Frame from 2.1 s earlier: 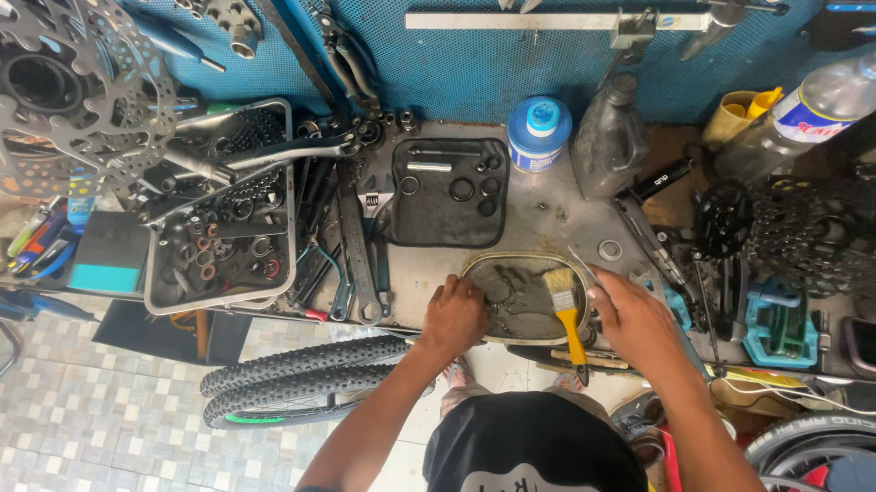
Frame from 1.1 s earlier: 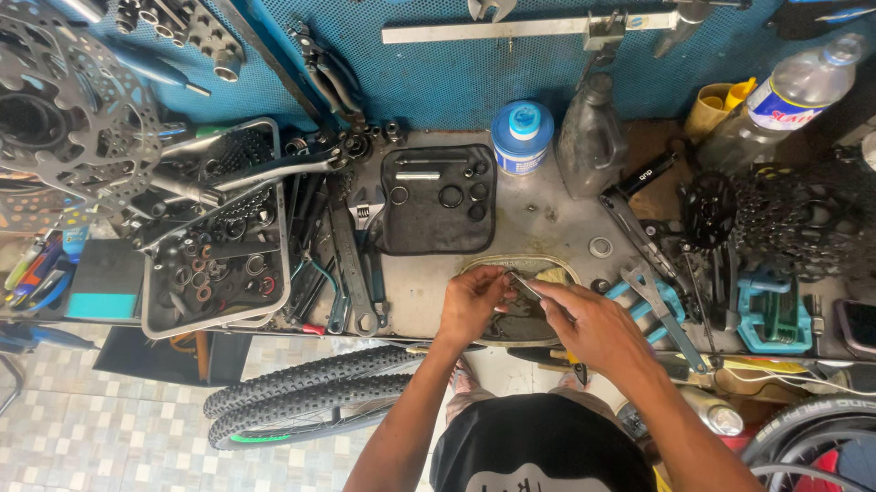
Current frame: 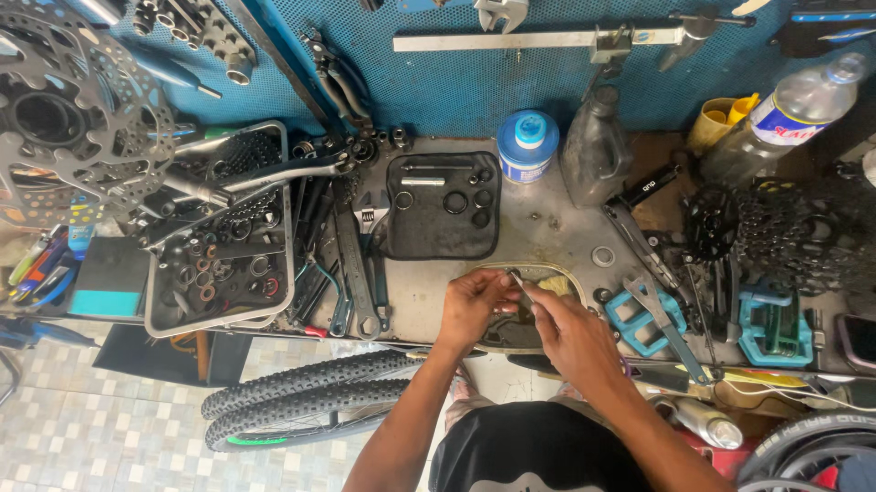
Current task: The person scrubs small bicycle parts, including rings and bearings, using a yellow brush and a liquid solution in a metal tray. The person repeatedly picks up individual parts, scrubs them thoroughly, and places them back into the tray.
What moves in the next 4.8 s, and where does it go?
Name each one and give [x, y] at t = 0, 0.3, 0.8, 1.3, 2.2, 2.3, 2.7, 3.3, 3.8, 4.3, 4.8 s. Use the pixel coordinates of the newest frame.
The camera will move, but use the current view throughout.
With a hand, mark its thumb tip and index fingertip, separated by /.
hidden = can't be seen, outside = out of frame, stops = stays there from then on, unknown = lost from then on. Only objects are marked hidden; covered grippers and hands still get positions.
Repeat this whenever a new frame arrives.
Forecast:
small purple-handled scissors: [538, 303] [537, 301] [557, 305] [559, 317] [553, 313] [557, 313] [555, 307] [544, 304] [543, 306] [539, 299] [564, 295]
small metal bearing: [513, 277] [514, 279] [511, 284] [503, 289] [493, 293] [489, 290] [506, 282] [511, 285] [515, 285] [515, 286] [482, 308]
left hand: [505, 280]/[511, 278] [500, 279]/[507, 282] [494, 279]/[508, 284] [510, 298]/[508, 278] [509, 293]/[510, 293] [503, 284]/[506, 283] [503, 287]/[505, 269] [508, 295]/[515, 278] [513, 289]/[516, 279] [504, 284]/[514, 284] [506, 314]/[494, 312]
right hand: [534, 309]/[528, 286] [532, 309]/[528, 282] [551, 305]/[551, 281] [562, 327]/[546, 300] [554, 322]/[537, 294] [560, 323]/[543, 294] [559, 320]/[542, 290] [545, 314]/[528, 287] [539, 316]/[526, 287] [538, 310]/[529, 279] [559, 301]/[548, 272]

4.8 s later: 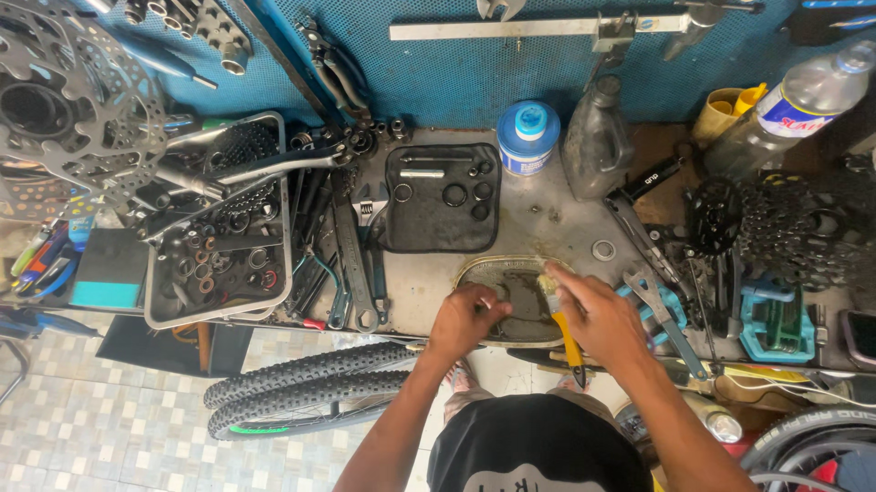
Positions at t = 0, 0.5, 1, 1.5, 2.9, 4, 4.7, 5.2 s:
small purple-handled scissors: [565, 291] [564, 304] [559, 298] [550, 294] [562, 296] [547, 301] [539, 296] [547, 297]
left hand: [507, 311]/[494, 308] [511, 312]/[515, 303] [510, 276]/[515, 281] [510, 272]/[519, 282] [502, 280]/[505, 281] [509, 293]/[509, 279] [512, 283]/[510, 274] [506, 279]/[519, 282]
right hand: [560, 297]/[549, 268] [562, 309]/[553, 286] [558, 307]/[549, 283] [549, 301]/[540, 283] [558, 302]/[552, 290] [542, 302]/[536, 289] [533, 297]/[528, 281] [542, 295]/[539, 279]

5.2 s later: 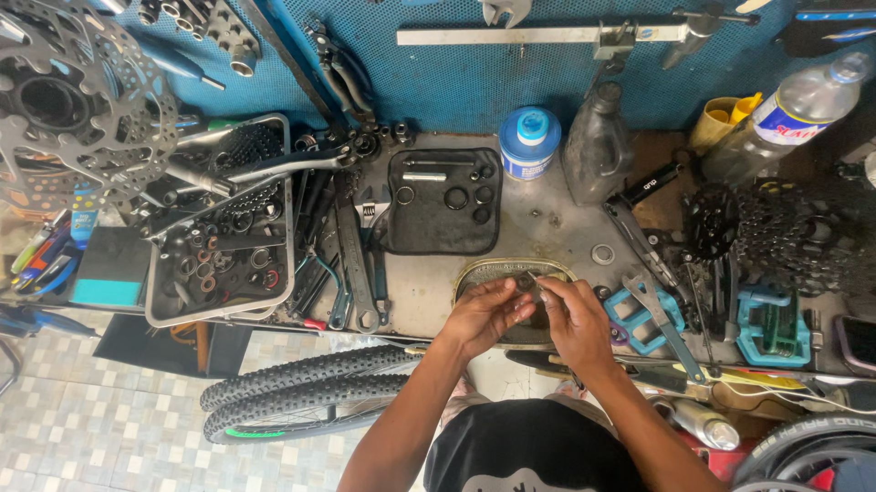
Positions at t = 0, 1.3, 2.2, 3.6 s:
yellow-handled brush: [567, 328] [569, 320] [552, 309] [563, 304]
small purple-handled scissors: [549, 297] [686, 299] stops
small metal bearing: [523, 282] [501, 281] [495, 287] [513, 277]
left hand: [508, 280]/[521, 283] [503, 289]/[501, 272] [507, 294]/[513, 279] [508, 286]/[510, 270]
right hand: [543, 296]/[541, 279] [567, 359]/[584, 308] [531, 307]/[526, 290] [545, 296]/[551, 284]

